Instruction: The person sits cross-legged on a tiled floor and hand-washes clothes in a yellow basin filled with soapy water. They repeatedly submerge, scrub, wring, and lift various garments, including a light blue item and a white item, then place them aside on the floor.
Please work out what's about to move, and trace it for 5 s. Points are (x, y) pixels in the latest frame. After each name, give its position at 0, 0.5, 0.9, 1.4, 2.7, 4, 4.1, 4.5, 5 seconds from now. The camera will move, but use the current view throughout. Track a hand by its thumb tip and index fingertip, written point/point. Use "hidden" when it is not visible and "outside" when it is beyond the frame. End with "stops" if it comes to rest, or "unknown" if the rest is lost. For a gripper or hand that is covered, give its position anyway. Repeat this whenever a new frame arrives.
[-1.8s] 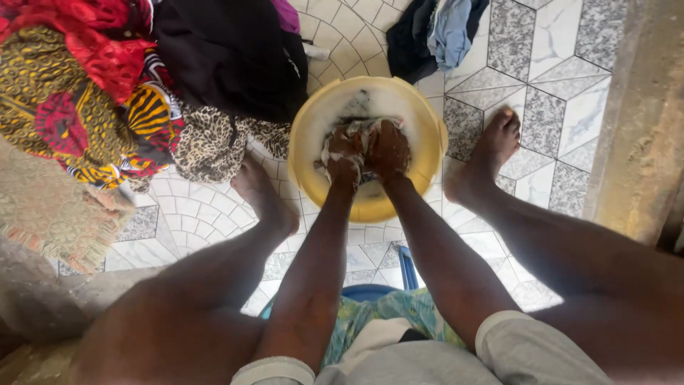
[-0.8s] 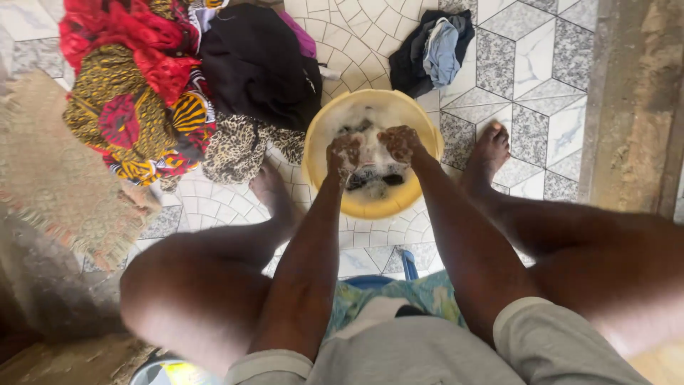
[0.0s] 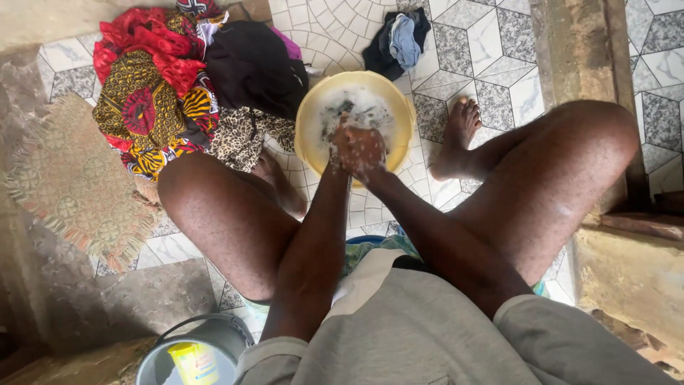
white garment with red and blue flag print: (351, 130) (357, 144) (364, 140) (357, 137) (362, 133) (345, 148) (356, 143) (356, 129) (347, 134)
left hand: (349, 119)/(360, 116) (348, 119)/(360, 116) (349, 115)/(360, 113) (349, 111)/(360, 110) (348, 115)/(351, 121) (338, 122)/(354, 127) (340, 117)/(355, 122) (322, 104)/(332, 111) (343, 127)/(359, 133)
right hand: (341, 125)/(344, 137) (352, 111)/(352, 126) (357, 106)/(357, 114) (360, 117)/(352, 116) (374, 113)/(376, 112) (352, 122)/(345, 116) (352, 122)/(350, 109) (373, 139)/(374, 130) (335, 137)/(337, 131)

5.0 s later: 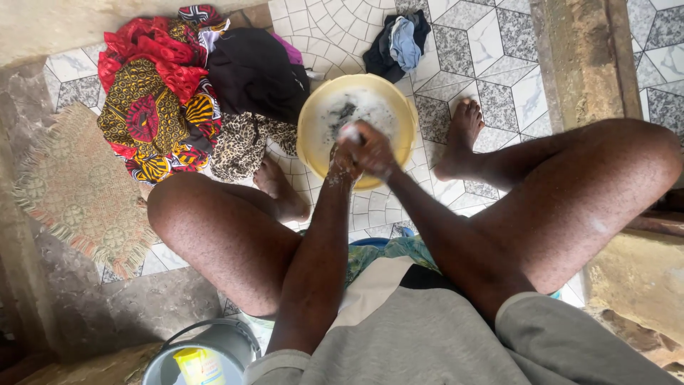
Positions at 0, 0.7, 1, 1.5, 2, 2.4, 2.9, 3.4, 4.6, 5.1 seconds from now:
white garment with red and blue flag print: (352, 137) (349, 144) (362, 135) (365, 148) (361, 156) (370, 138) (375, 123) (379, 135) (360, 156) (362, 156)
left hand: (348, 129)/(363, 134) (343, 130)/(361, 133) (342, 128)/(360, 131) (342, 129)/(361, 131) (342, 125)/(362, 128) (342, 114)/(360, 121) (332, 107)/(336, 121) (335, 103)/(333, 128) (353, 120)/(363, 134) (355, 121)/(364, 132)
right hand: (341, 142)/(342, 135) (350, 134)/(353, 138) (344, 155)/(342, 148) (357, 124)/(358, 130) (352, 122)/(355, 128) (398, 114)/(380, 109) (406, 92)/(391, 98) (404, 98)/(390, 104) (347, 125)/(350, 131) (351, 128)/(348, 137)

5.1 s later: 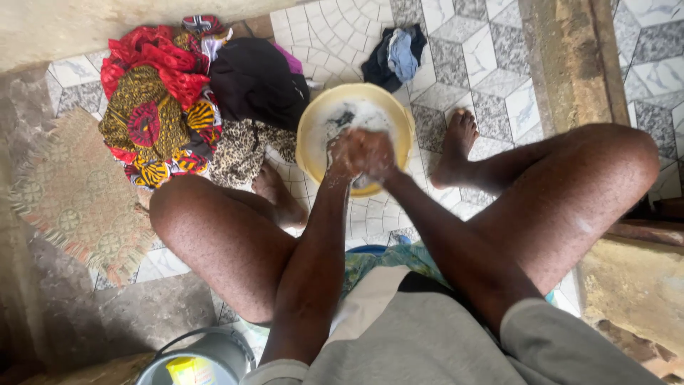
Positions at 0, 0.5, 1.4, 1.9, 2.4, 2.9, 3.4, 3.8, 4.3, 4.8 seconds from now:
white garment with red and blue flag print: (359, 160) (358, 161) (357, 154) (370, 125) (352, 147) (358, 153) (366, 147) (363, 142) (359, 124) (349, 144)
left hand: (353, 127)/(362, 138) (349, 124)/(356, 132) (350, 113)/(360, 113) (335, 100)/(340, 114) (351, 128)/(356, 136) (354, 126)/(358, 133) (368, 125)/(368, 129) (352, 119)/(354, 123) (318, 102)/(322, 105) (359, 129)/(361, 137)
right hand: (349, 132)/(346, 141) (346, 130)/(345, 136) (378, 138)/(366, 149) (393, 95)/(387, 98) (337, 142)/(336, 141) (349, 122)/(353, 120) (373, 86)/(382, 112) (379, 125)/(379, 120) (423, 117)/(397, 111) (338, 142)/(339, 151)

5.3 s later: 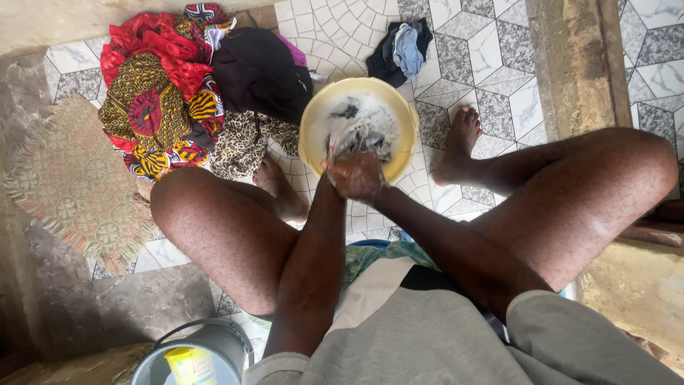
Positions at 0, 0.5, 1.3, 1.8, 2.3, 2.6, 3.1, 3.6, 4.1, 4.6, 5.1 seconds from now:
white garment with red and blue flag print: (356, 142) (358, 153) (353, 147) (360, 146) (368, 146) (374, 145) (370, 141) (369, 146) (368, 151) (361, 153) (354, 155)
left hand: (356, 129)/(359, 135) (355, 127)/(358, 133) (348, 134)/(359, 139) (350, 129)/(362, 136) (347, 124)/(359, 129) (347, 125)/(354, 127) (345, 136)/(346, 131) (354, 126)/(358, 123) (360, 135)/(366, 137) stops
right hand: (338, 176)/(336, 161) (368, 149)/(362, 135) (342, 168)/(340, 159) (357, 133)/(356, 132) (378, 123)/(375, 126) (375, 129)/(380, 131) (383, 128)/(375, 116) (378, 116)/(375, 109) (386, 119)/(378, 110) (357, 126)/(362, 109) (341, 151)/(342, 134)

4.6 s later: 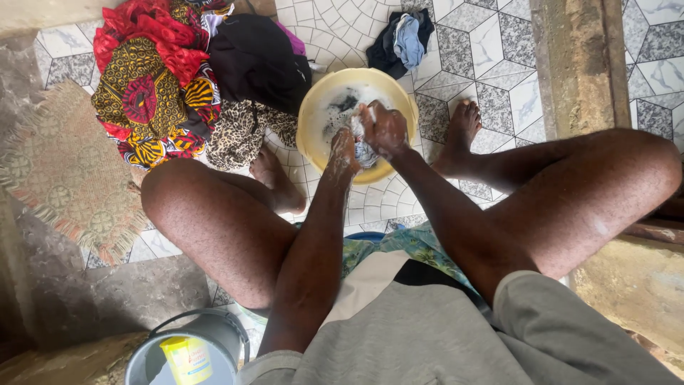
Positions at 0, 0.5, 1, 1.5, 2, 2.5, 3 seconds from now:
white garment with red and blue flag print: (362, 141) (355, 143) (353, 124) (378, 125) (362, 139) (352, 146) (368, 132)
left hand: (359, 127)/(364, 129) (359, 126)/(363, 126) (362, 123)/(367, 124) (355, 109)/(356, 109) (360, 122)/(361, 121) stops
right hand: (360, 114)/(365, 96) (343, 138)/(345, 121) (342, 136)/(345, 121) (398, 108)/(389, 103) (338, 160)/(336, 149) (350, 133)/(349, 125) (379, 105)/(378, 100)

